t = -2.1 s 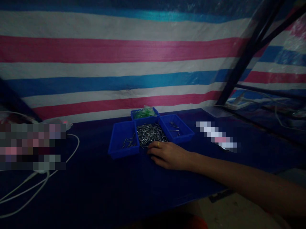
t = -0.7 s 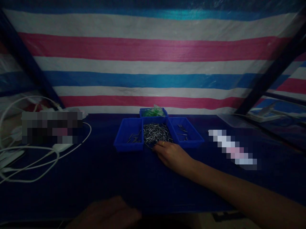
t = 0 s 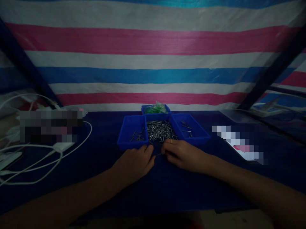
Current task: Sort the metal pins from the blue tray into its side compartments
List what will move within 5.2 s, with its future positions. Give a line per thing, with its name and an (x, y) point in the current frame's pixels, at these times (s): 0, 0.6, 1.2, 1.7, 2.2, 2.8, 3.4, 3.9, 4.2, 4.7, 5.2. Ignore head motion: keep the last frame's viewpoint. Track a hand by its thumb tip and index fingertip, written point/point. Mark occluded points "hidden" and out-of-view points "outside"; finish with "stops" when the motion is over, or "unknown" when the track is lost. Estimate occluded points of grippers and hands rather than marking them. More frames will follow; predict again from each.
thin metal pin: (158, 154) (162, 154) (161, 154) (163, 153) (163, 157) (160, 153) (163, 158) (160, 157) (161, 158) (162, 156) (161, 152)
left hand: (154, 156)/(150, 154) (154, 158)/(152, 159) (158, 158)/(158, 157) (159, 156)/(164, 153) (156, 161)/(156, 159) (157, 156)/(155, 156) (160, 160)/(162, 158) (158, 159)/(153, 158) (159, 161)/(154, 159) (156, 158)/(153, 158) (157, 156)/(152, 156)
right hand: (169, 155)/(164, 156) (168, 157)/(165, 157) (164, 157)/(164, 159) (164, 157)/(166, 160) (166, 163)/(165, 161) (166, 155)/(169, 159) (164, 159)/(167, 161) (166, 162)/(163, 160) (166, 160)/(166, 162) (170, 159)/(170, 159) (169, 155)/(170, 158)

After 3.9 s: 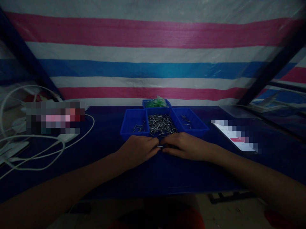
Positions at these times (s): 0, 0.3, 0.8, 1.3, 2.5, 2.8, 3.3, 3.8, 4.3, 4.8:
left hand: (158, 149)/(153, 149) (159, 151)/(154, 150) (156, 148)/(153, 149) (158, 146)/(152, 147) (162, 153)/(163, 152) (160, 153)/(160, 151) (159, 151)/(158, 150) (159, 151)/(157, 150) (158, 149)/(157, 148) (157, 147)/(153, 148)
right hand: (166, 151)/(163, 150) (166, 150)/(166, 152) (169, 149)/(170, 149) (168, 145)/(169, 148) (166, 151)/(168, 152) (165, 152)/(168, 153) (167, 153)/(168, 152) (164, 151)/(167, 153) (167, 147)/(169, 150) (167, 146)/(170, 148)

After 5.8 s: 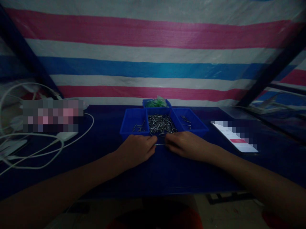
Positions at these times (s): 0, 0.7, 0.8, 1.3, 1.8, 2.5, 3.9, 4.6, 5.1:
right hand: (170, 146)/(169, 146) (168, 146)/(169, 147) (168, 145)/(170, 148) (167, 144)/(170, 146) (168, 143)/(170, 145) (168, 142)/(170, 144) (168, 142)/(167, 142) (166, 149)/(165, 146) (172, 135)/(173, 135)

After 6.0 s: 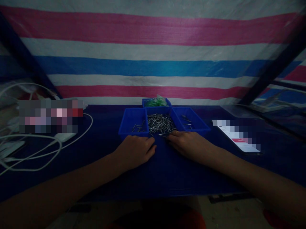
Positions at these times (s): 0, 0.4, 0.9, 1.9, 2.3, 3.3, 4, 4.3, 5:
thin metal pin: (163, 135) (163, 138) (160, 147) (163, 146) (161, 153) hidden (158, 153) (160, 151) (161, 147)
left hand: (154, 147)/(150, 147) (155, 147)/(151, 147) (154, 148)/(152, 149) (160, 152)/(158, 149) (159, 154)/(158, 153) (156, 157)/(154, 159) (156, 157)/(155, 157) (158, 154)/(155, 155) (158, 150)/(155, 150)
right hand: (172, 142)/(171, 143) (171, 145)/(168, 146) (168, 155)/(164, 154) (168, 149)/(169, 150) (166, 152)/(168, 153) (167, 154)/(170, 153) (165, 157)/(166, 157) (167, 154)/(168, 154) (168, 150)/(170, 151)

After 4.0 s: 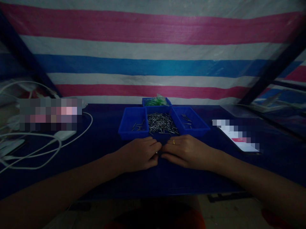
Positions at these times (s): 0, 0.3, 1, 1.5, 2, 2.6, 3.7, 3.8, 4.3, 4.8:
thin metal pin: (157, 153) (159, 150) (161, 147) (160, 145) (160, 145) (161, 144) (161, 149) (161, 147) (162, 145) (162, 142)
left hand: (156, 156)/(154, 157) (157, 153)/(155, 154) (157, 150)/(155, 150) (155, 148)/(152, 149) (155, 148)/(152, 148) (158, 147)/(154, 147) (159, 151)/(152, 151) (158, 150)/(151, 151) (156, 148)/(153, 149) (157, 144)/(151, 145)
right hand: (165, 156)/(165, 156) (166, 153)/(167, 153) (167, 149)/(170, 151) (169, 146)/(170, 148) (170, 146)/(171, 148) (169, 145)/(170, 148) (166, 152)/(168, 153) (167, 149)/(168, 151) (170, 146)/(171, 147) (168, 144)/(170, 146)

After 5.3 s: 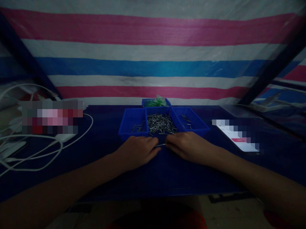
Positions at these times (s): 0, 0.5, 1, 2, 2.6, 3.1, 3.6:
left hand: (158, 150)/(153, 148) (159, 151)/(156, 150) (161, 152)/(161, 150) (156, 150)/(154, 149) stops
right hand: (168, 146)/(171, 147) (168, 147)/(170, 148) (166, 151)/(169, 152) stops

